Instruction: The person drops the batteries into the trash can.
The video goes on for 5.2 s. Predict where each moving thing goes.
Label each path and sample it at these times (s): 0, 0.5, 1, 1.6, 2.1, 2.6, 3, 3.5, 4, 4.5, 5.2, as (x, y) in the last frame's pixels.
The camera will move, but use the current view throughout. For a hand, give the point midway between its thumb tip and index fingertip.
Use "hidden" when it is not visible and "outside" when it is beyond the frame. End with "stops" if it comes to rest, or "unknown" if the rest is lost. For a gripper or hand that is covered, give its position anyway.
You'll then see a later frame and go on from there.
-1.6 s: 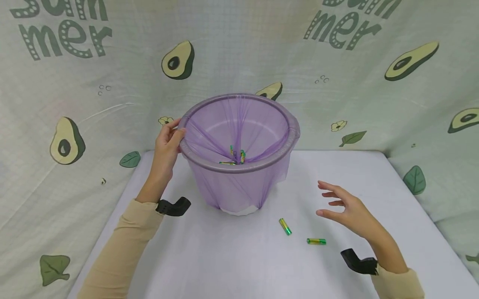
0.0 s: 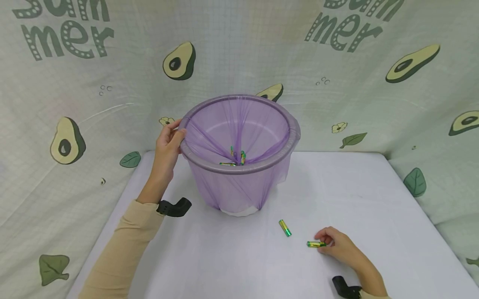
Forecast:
green and yellow battery: (317, 244) (316, 244) (315, 241) (323, 227) (321, 195) (315, 156) (299, 130) (265, 114) (232, 119) hidden hidden
right hand: (320, 248) (321, 251) (321, 246) (326, 227) (327, 197) (322, 155) (304, 124) (268, 108) (234, 111) (223, 117) (225, 118)

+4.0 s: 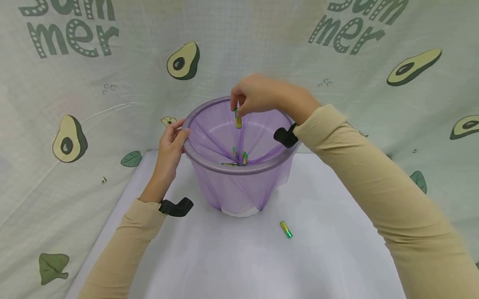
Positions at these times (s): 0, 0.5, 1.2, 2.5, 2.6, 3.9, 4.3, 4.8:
right hand: (238, 111) (227, 117) (229, 118) (310, 163) (314, 170) (302, 228) (296, 234) (292, 236)

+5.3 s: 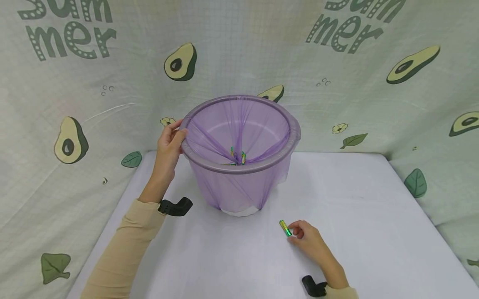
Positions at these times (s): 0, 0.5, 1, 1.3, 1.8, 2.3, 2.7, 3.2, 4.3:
green and yellow battery: (286, 228) (284, 227) (284, 227) (285, 226) (294, 215) (300, 191) (302, 169) (304, 146) (278, 115)
right hand: (291, 237) (291, 237) (293, 235) (295, 231) (302, 217) (310, 192) (312, 170) (316, 143) (285, 106)

